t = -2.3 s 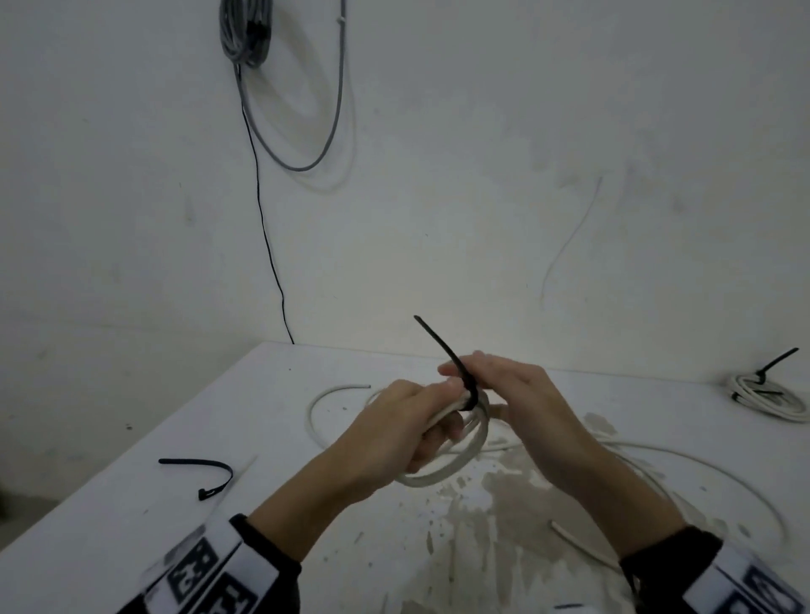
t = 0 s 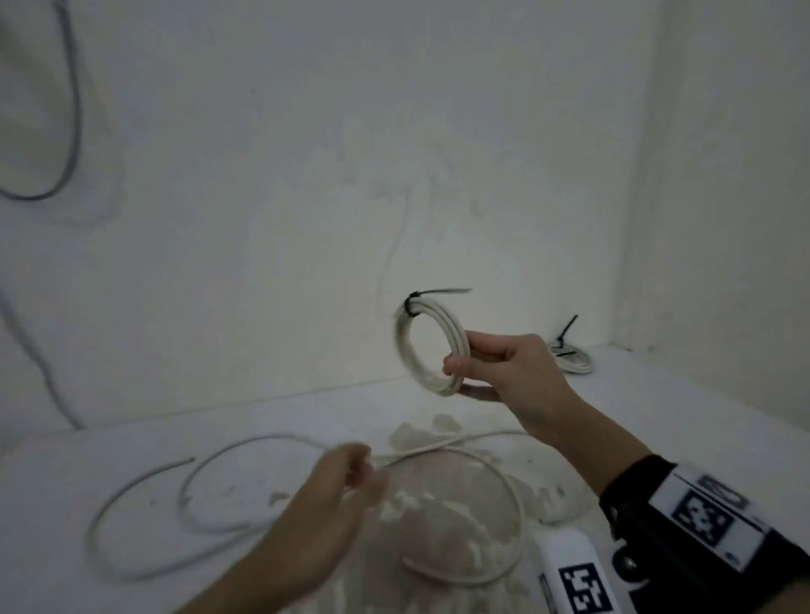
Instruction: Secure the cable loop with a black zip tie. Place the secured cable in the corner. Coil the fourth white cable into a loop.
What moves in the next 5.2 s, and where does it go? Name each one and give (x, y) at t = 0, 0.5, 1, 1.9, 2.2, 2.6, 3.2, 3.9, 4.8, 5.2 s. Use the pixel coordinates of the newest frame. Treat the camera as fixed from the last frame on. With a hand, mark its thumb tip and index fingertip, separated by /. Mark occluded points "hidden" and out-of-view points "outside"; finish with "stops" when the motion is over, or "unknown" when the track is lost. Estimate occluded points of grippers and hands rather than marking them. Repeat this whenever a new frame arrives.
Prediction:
white cable: (367, 475) (367, 475) (367, 475) (369, 543) (370, 560) (214, 480) (208, 413) (357, 459) (219, 409) (271, 450)

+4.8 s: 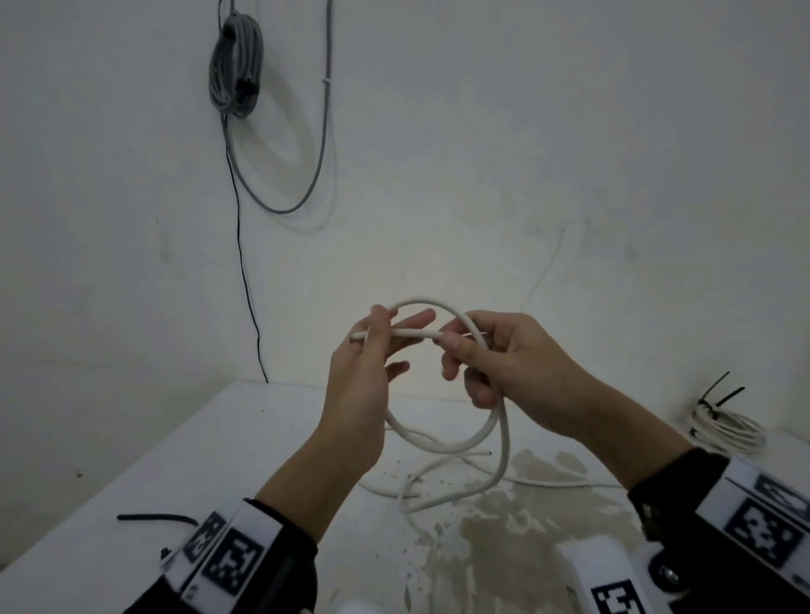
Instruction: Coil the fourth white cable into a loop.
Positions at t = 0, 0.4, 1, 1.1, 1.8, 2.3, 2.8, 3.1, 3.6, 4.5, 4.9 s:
white cable: (445, 386) (473, 427) (447, 436) (440, 435) (307, 272) (303, 346) (400, 363) (433, 409) (440, 413) (391, 381) (385, 486)
left hand: (383, 303)/(413, 306) (405, 393)/(442, 413) (405, 350)/(367, 396) (395, 349)/(354, 398) (173, 251)/(187, 283) (288, 282)/(303, 315) (379, 353)/(395, 395) (384, 337)/(371, 379) (396, 343)/(392, 371) (341, 311)/(363, 342) (392, 383)/(387, 416)
right hand: (441, 336)/(435, 348) (444, 368)/(450, 386) (435, 369)/(433, 385) (442, 365)/(432, 386) (466, 390)/(472, 410) (434, 357)/(423, 355) (416, 309)/(430, 312) (441, 315)/(434, 362) (442, 331)/(441, 368) (452, 421)/(433, 429) (521, 367)/(507, 373)

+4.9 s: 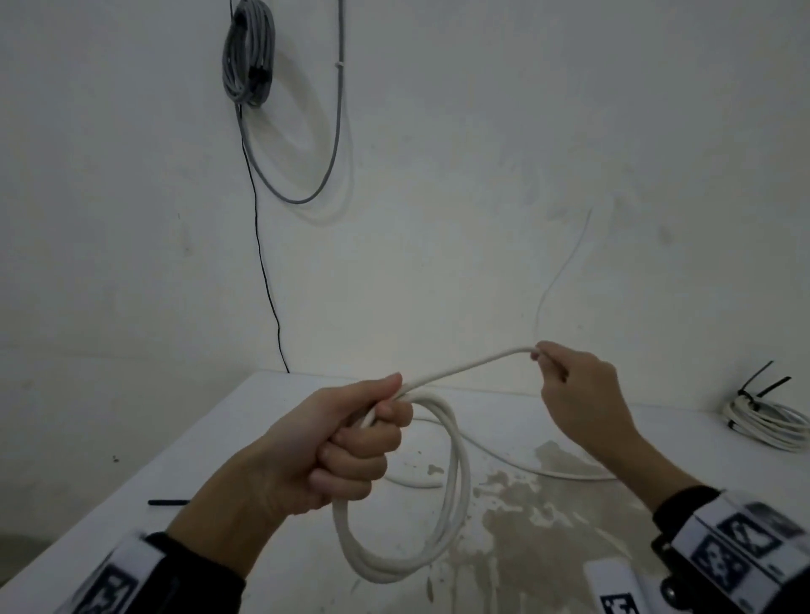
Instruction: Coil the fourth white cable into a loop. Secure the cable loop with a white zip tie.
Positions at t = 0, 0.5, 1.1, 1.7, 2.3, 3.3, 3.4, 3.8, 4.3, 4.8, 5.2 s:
white cable: (405, 479) (420, 489) (382, 372) (393, 381) (406, 413) (427, 508) (425, 507) (403, 516) (415, 488) (242, 542) (87, 612)
left hand: (411, 374)/(405, 409) (420, 378)/(419, 427) (299, 300)/(329, 356) (376, 314)/(411, 347) (363, 337)/(391, 360) (407, 361)/(399, 441) (412, 353)/(422, 450) (380, 327)/(451, 426) (402, 374)/(423, 382) (253, 451)/(254, 467) (122, 506)/(118, 530)
right hand: (545, 357)/(531, 363) (566, 347)/(546, 355) (476, 447)/(465, 410) (396, 428)/(401, 466) (475, 365)/(477, 350) (442, 394)/(437, 440) (447, 408)/(446, 456) (406, 444)/(392, 406) (422, 404)/(412, 400) (273, 431)/(257, 455) (239, 518)/(215, 517)

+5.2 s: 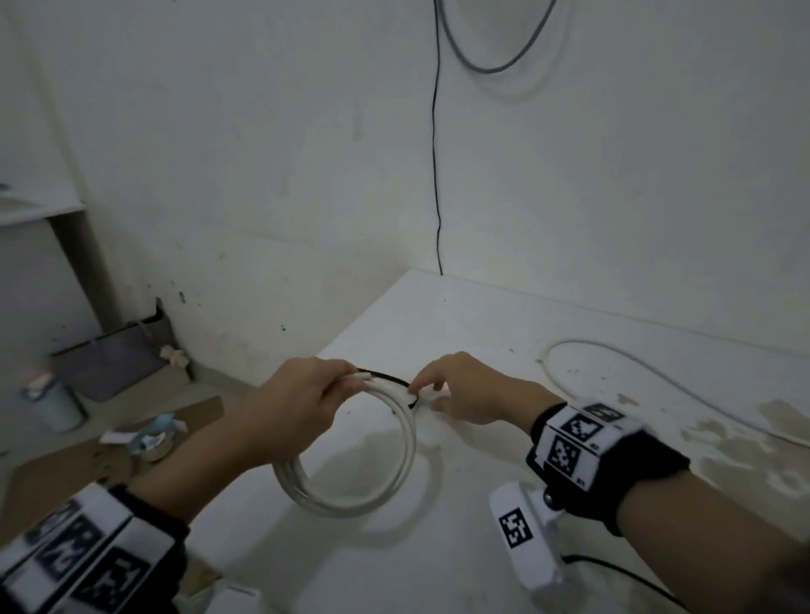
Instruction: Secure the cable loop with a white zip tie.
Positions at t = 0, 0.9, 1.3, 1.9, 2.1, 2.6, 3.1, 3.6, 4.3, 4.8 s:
white cable: (347, 447) (581, 423) (614, 441) (744, 469) (757, 466) (766, 485) (786, 494) (755, 494) (743, 497) (759, 470)
white zip tie: (428, 396) (607, 381) (701, 401) outside outside (787, 366) (764, 370) (754, 413) (734, 382) (743, 388)
left hand: (367, 367)/(358, 387) (607, 368)/(577, 378) (638, 368)/(612, 378) (753, 367)/(766, 409) (747, 355)/(803, 397) (770, 370)/(788, 392) (741, 379)/(807, 421) (746, 388)/(767, 419) (708, 393)/(755, 421) (755, 370)/(787, 377)
right hand: (434, 400)/(411, 394) (628, 384)/(641, 393) (732, 404)/(730, 417) outside outside/(770, 362) outside (747, 406)/(761, 420) (784, 407)/(749, 415) (765, 441)/(749, 453) outside

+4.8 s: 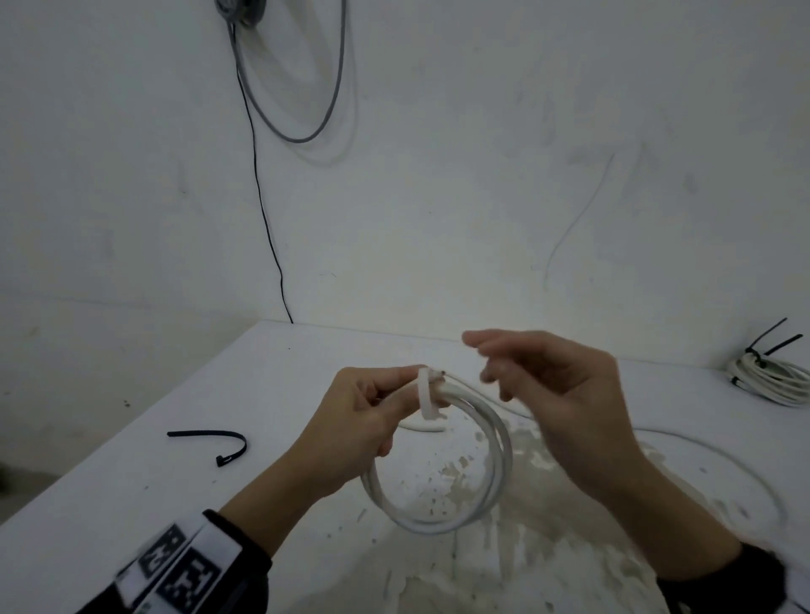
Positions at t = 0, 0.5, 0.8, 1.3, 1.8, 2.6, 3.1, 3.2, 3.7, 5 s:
white cable: (438, 456) (455, 453) (449, 467) (459, 490) (442, 438) (439, 423) (454, 433) (453, 431) (454, 436) (479, 365)
white zip tie: (427, 392) (454, 437) (479, 438) (492, 416) (480, 365) (479, 368) (500, 374) (494, 382) (495, 386) (472, 328)
left hand: (429, 377)/(455, 378) (460, 412)/(480, 393) (474, 424)/(484, 394) (484, 432)/(490, 428) (466, 393)/(454, 382) (450, 371)/(460, 367) (443, 359)/(456, 365) (443, 356)/(447, 369) (467, 318)/(482, 371) (457, 312)/(492, 309)
right hand: (485, 363)/(472, 353) (461, 394)/(453, 409) (458, 390)/(458, 411) (486, 353)/(488, 373) (523, 307)/(516, 327) (468, 382)/(479, 370) (466, 377)/(489, 354) (464, 376)/(477, 363) (465, 366)/(475, 365) (477, 333)/(460, 362)

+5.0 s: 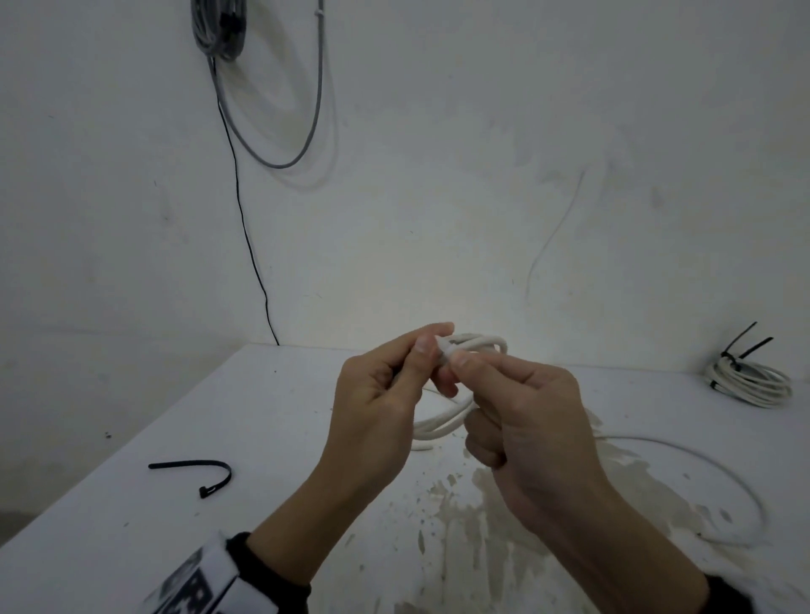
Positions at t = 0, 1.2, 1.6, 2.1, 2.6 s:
white cable: (453, 386) (446, 377) (434, 367) (432, 386) (452, 396)
white zip tie: (445, 351) (453, 359) (480, 368) (486, 396) (408, 366)
left hand: (430, 336)/(464, 331) (471, 353)/(471, 394) (472, 366)/(472, 386) (477, 386)/(473, 404) (411, 337)/(384, 358)
right hand: (450, 355)/(435, 384) (474, 373)/(467, 417) (489, 370)/(515, 405) (499, 397)/(529, 430) (507, 333)/(469, 327)

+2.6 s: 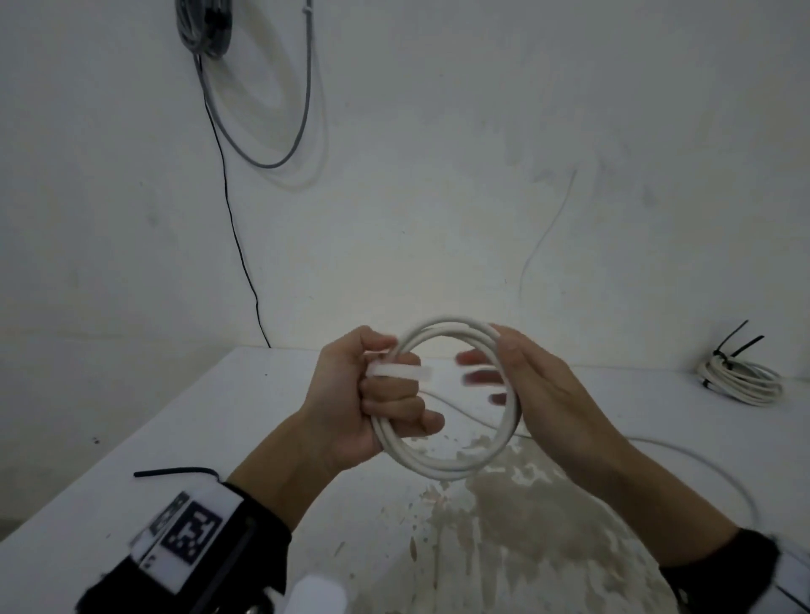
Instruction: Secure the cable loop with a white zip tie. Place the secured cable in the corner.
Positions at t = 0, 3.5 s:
white cable: (445, 398) (701, 357)

